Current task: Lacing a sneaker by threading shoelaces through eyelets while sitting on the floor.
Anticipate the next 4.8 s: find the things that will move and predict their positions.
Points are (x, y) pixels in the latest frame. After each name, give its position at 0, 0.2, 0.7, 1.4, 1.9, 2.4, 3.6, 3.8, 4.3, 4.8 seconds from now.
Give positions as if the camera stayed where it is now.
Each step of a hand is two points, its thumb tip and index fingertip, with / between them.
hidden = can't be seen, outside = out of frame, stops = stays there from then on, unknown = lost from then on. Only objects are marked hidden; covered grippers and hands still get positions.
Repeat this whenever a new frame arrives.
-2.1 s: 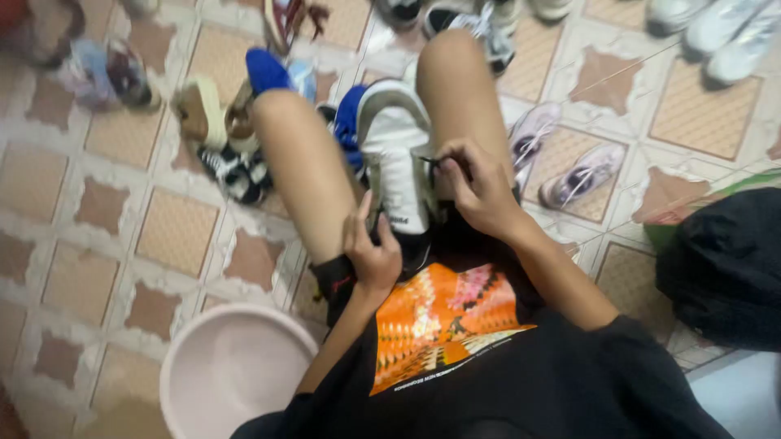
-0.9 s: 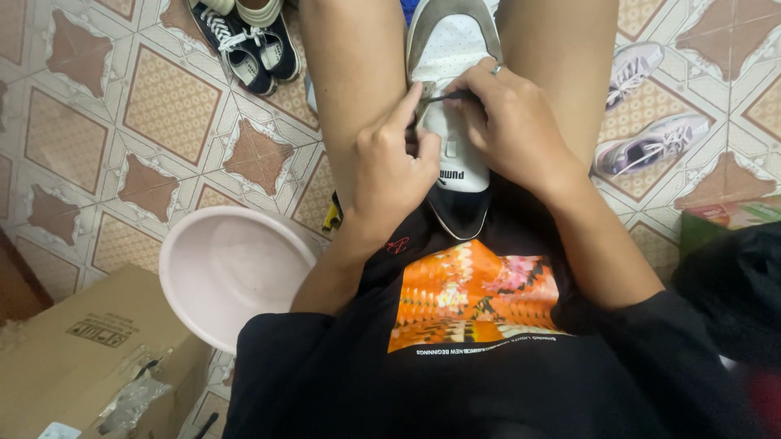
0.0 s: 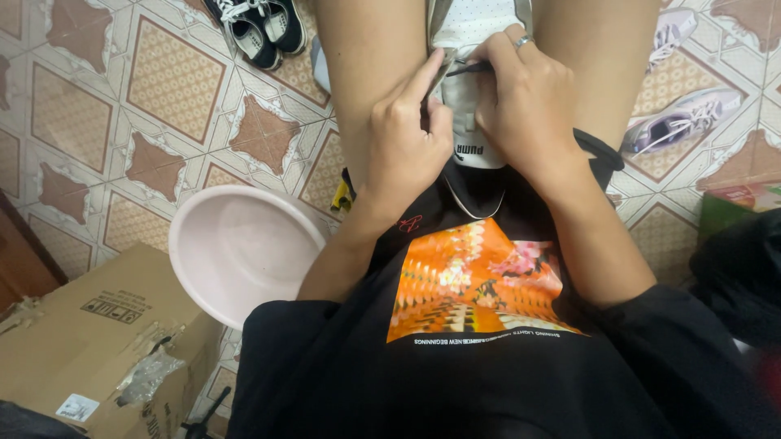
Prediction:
white and grey Puma sneaker: (470, 88) (471, 91) (475, 93) (481, 87) (477, 71) (469, 60) (463, 19) (459, 22) (460, 24) (469, 26)
left hand: (431, 105)/(438, 54) (429, 106)/(437, 56) (432, 110)/(445, 57) (432, 109)/(447, 58) (432, 109)/(443, 48) (431, 109)/(442, 45) (449, 99)/(441, 29) (451, 102)/(443, 25) (452, 99)/(442, 21) (454, 44)/(451, 22)
right hand: (491, 74)/(481, 59) (487, 76)/(477, 57) (481, 70)/(474, 60) (478, 65)/(471, 54) (481, 70)/(471, 57) (478, 68)/(467, 62) (470, 39)/(463, 48) (469, 43)/(466, 51) (478, 40)/(470, 47) (470, 45)/(472, 48)

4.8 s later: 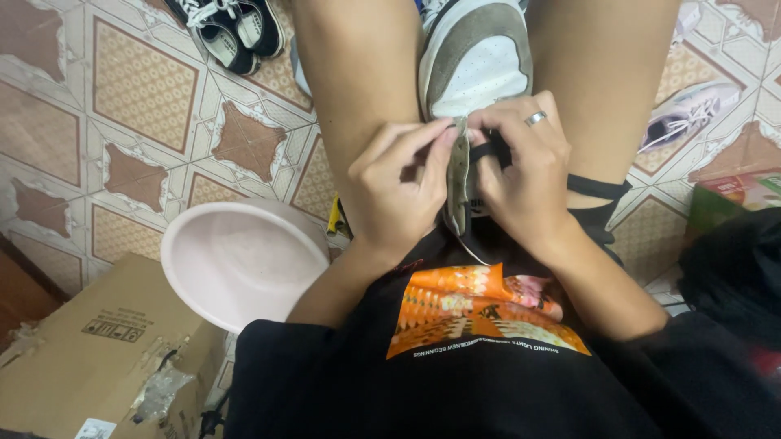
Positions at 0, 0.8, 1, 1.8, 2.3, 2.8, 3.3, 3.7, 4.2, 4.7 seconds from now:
white and grey Puma sneaker: (471, 128) (488, 139) (485, 141) (482, 171) (482, 171) (482, 171) (482, 171) (482, 171) (482, 171) (489, 164)
black shoelace: (486, 149) (445, 131) (411, 138) (524, 192) (538, 391) (470, 253) (444, 165) (431, 223) (466, 218) (446, 170)
left hand: (453, 132)/(450, 112) (339, 116)/(339, 119) (169, 146)/(163, 145) (467, 175)/(469, 142) (395, 365)/(370, 379) (146, 271)/(140, 231) (196, 184)/(208, 183) (513, 298)/(531, 239) (501, 230)/(507, 218) (470, 188)/(473, 191)
right hand: (469, 121)/(471, 128) (504, 154)/(500, 144) (509, 157)/(501, 146) (607, 204)/(590, 237) outside/(751, 375) outside (780, 145)/(757, 177) (535, 266)/(548, 257) (552, 207)/(564, 214) (485, 162)/(535, 124)

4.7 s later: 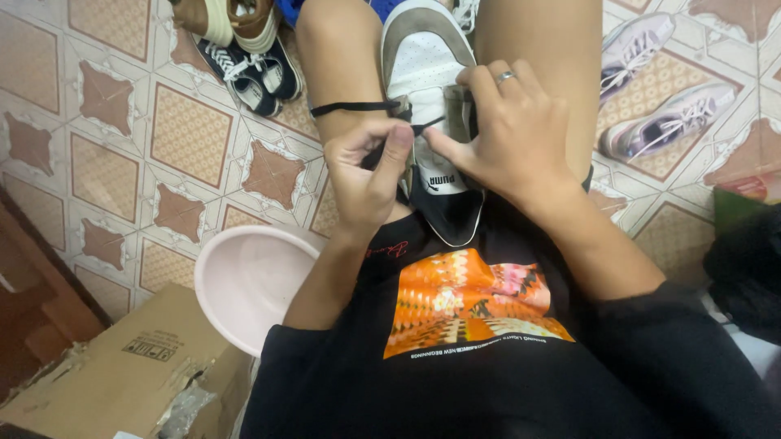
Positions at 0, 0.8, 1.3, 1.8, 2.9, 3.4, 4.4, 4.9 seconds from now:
white and grey Puma sneaker: (436, 122) (430, 117) (432, 122) (433, 131) (436, 121) (430, 114) (425, 126) (408, 132)
black shoelace: (384, 119) (347, 142) (341, 147) (341, 152) (344, 143) (338, 135) (337, 133) (382, 118)
left hand: (407, 134)/(414, 138) (456, 132)/(453, 126) (442, 127)/(440, 124) (437, 126)/(432, 129) (447, 111)/(439, 119) (436, 98)/(430, 110) (433, 112)/(433, 101) (411, 122)/(410, 115)
right hand: (434, 124)/(467, 79) (465, 129)/(453, 94) (456, 122)/(453, 93) (460, 117)/(453, 98) (457, 111)/(451, 102) (452, 117)/(443, 88) (462, 119)/(456, 77) (456, 111)/(453, 90)

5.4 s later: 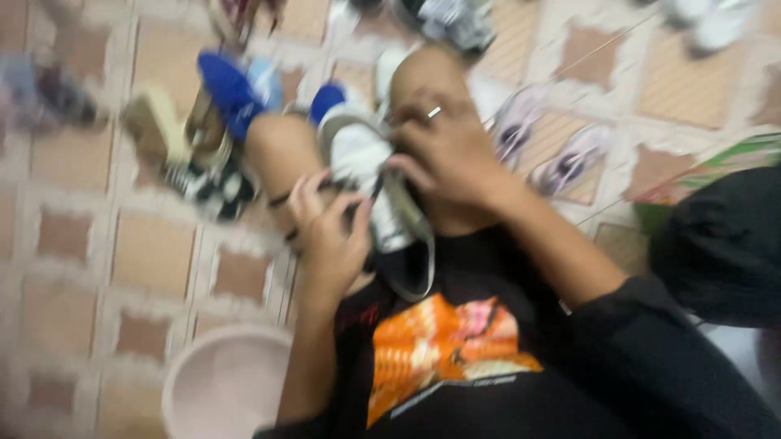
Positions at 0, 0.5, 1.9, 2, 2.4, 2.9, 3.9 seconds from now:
black shoelace: (336, 195) (350, 200) (355, 222) (353, 225) (342, 230) (346, 240) (336, 237)
left hand: (371, 204)/(364, 201) (385, 220)/(377, 217) (313, 229)/(315, 230) (297, 235)/(285, 257) (210, 282)/(221, 290) (189, 260)/(197, 264) (216, 269)/(195, 258)
right hand: (386, 165)/(397, 140) (406, 166)/(411, 160) (413, 157)/(421, 143) (415, 172)/(419, 143) (449, 151)/(436, 143) (464, 120)/(468, 112) (374, 165)/(394, 140)

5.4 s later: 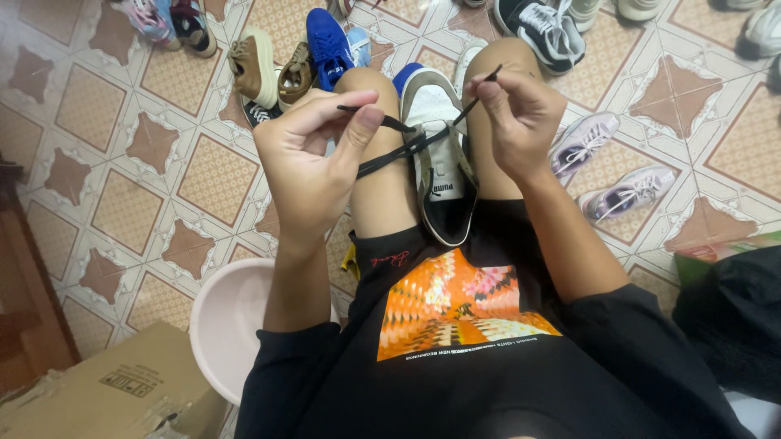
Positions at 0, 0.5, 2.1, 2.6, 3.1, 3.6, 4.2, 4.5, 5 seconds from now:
white and grey Puma sneaker: (439, 154) (439, 154) (439, 154) (439, 154) (439, 154) (420, 167) stops
left hand: (381, 114)/(376, 98) (364, 105)/(351, 88) unknown
right hand: (478, 86)/(472, 85) (565, 54)/(548, 60) unknown

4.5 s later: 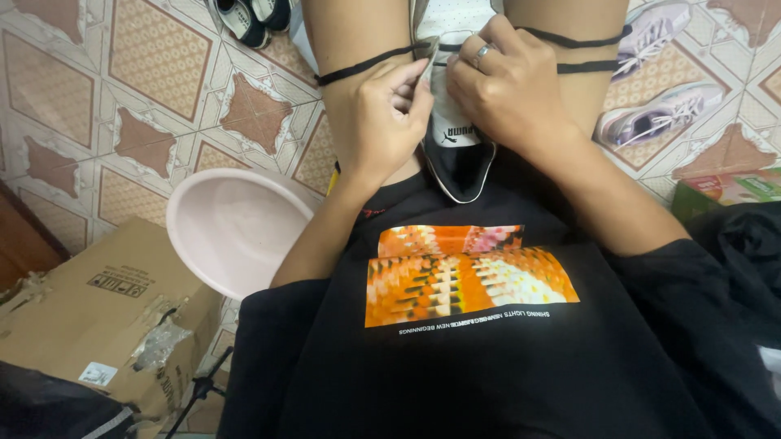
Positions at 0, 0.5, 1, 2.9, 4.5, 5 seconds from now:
black shoelace: (449, 48) (454, 45) (454, 45) (362, 83) hidden hidden
left hand: (425, 85)/(428, 67) (430, 85)/(429, 61) (435, 68)/(432, 61) outside unknown
right hand: (453, 67)/(456, 60) (453, 62)/(452, 58) (446, 59)/(447, 66) (471, 69)/(502, 42) (505, 80)/(508, 69) (510, 77)/(509, 61)

